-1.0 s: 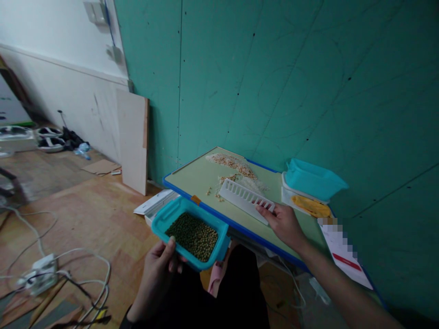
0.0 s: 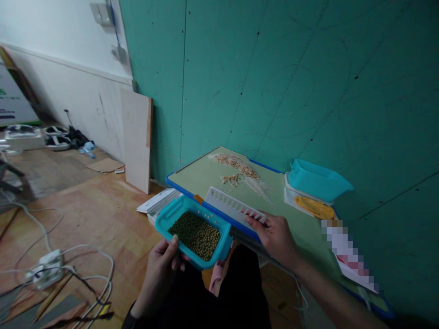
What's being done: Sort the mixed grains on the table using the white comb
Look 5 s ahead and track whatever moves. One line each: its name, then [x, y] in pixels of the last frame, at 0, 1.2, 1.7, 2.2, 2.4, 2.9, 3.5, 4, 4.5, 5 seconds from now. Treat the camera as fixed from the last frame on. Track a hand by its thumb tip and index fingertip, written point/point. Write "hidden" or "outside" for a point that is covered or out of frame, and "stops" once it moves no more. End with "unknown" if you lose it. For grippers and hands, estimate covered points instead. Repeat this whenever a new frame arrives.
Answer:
white plastic comb: [235, 207] [222, 202] [225, 191] [223, 199] [237, 203] [262, 189] [257, 171] [251, 170] [233, 169] [228, 172]
right hand: [248, 215]/[241, 214] [234, 210]/[228, 211] [237, 206]/[230, 199] [245, 215]/[232, 204] [261, 219]/[246, 208] [273, 202]/[269, 201] [262, 172]/[262, 174] [257, 172]/[258, 174] [241, 172]/[241, 172] [236, 174]/[237, 176]

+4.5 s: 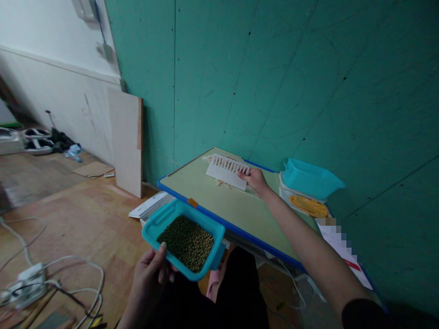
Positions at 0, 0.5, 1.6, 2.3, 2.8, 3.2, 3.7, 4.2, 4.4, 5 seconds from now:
white plastic comb: [228, 171] [222, 174] [247, 186] [239, 223] [252, 203] [245, 212] [243, 198] [239, 202] [235, 209] [240, 196]
right hand: [235, 173]/[236, 174] [230, 176]/[232, 178] [255, 189]/[255, 192] [258, 241]/[247, 234] [261, 214]/[259, 215] [259, 222]/[252, 220] [254, 207]/[250, 205] [250, 208]/[247, 207] [249, 216]/[244, 214] [251, 201]/[248, 201]

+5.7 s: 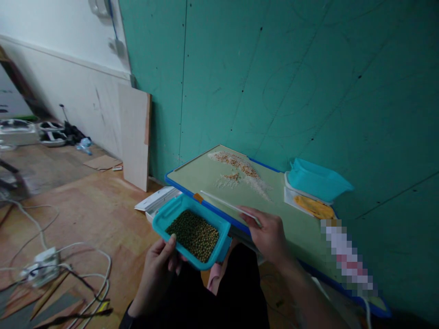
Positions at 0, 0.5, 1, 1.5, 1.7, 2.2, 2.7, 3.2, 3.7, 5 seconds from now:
white plastic comb: [228, 204] [188, 179] [214, 182] [233, 188] [238, 190] [261, 179] [251, 161] [251, 162] [248, 164] [231, 168]
left hand: [176, 234]/[175, 255] [176, 237]/[172, 254] [176, 237]/[173, 253] [182, 237]/[175, 253] [180, 238]/[176, 251] [179, 237]/[175, 255] [180, 238]/[175, 250] [179, 238]/[175, 247] [180, 237]/[177, 245] [176, 236]/[174, 255]
right hand: [244, 215]/[235, 210] [198, 191]/[194, 185] [220, 194]/[216, 191] [245, 207]/[238, 198] [252, 206]/[245, 198] [267, 187]/[267, 191] [257, 161]/[258, 161] [257, 161]/[258, 161] [256, 165]/[256, 166] [239, 170]/[240, 169]

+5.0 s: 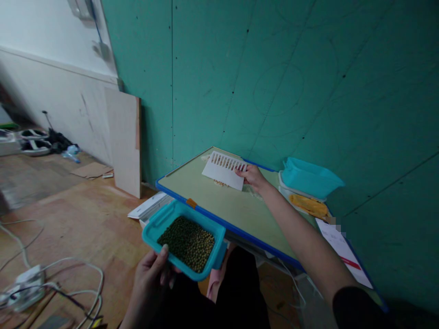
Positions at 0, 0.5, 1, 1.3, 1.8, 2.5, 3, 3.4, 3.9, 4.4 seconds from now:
white plastic comb: [224, 170] [219, 173] [216, 176] [214, 178] [214, 180] [211, 183] [231, 190] [251, 202] [252, 207] [241, 209]
right hand: [233, 172]/[234, 171] [229, 174]/[230, 174] [225, 176]/[227, 175] [224, 177]/[226, 177] [224, 180]/[225, 179] [223, 183]/[223, 183] [241, 192]/[242, 191] [262, 206]/[259, 205] [265, 212]/[262, 212] [253, 212]/[250, 211]

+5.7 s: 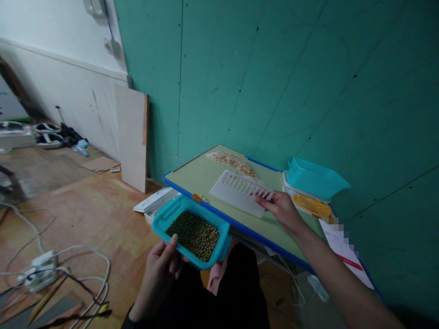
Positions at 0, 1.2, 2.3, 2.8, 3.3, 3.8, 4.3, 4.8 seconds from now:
white plastic comb: [241, 193] [261, 197] [237, 166] [233, 170] [228, 173] [227, 171] [222, 175] [218, 179]
right hand: [252, 198]/[249, 197] [270, 201]/[269, 203] [244, 169]/[244, 168] [240, 171]/[241, 171] [237, 175]/[239, 175] [235, 172]/[238, 173] [231, 177]/[233, 176] [229, 180]/[230, 180]

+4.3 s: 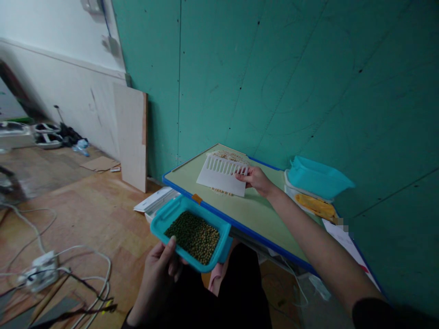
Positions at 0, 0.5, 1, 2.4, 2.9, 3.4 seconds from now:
white plastic comb: [222, 175] [219, 179] [218, 182] [220, 188] [245, 192] [260, 207]
turquoise container of green and yellow beans: [191, 233] [191, 233] [191, 233] [192, 239] [207, 250] [205, 249]
left hand: [176, 238]/[175, 257] [176, 237]/[176, 256] [176, 238]/[176, 255] [183, 246]/[177, 261] [194, 252]/[190, 263] [191, 250]/[190, 261]
right hand: [232, 177]/[234, 175] [230, 180]/[231, 179] [231, 182]/[231, 182] [233, 188]/[232, 188] [259, 194]/[256, 193] [276, 210]/[271, 211]

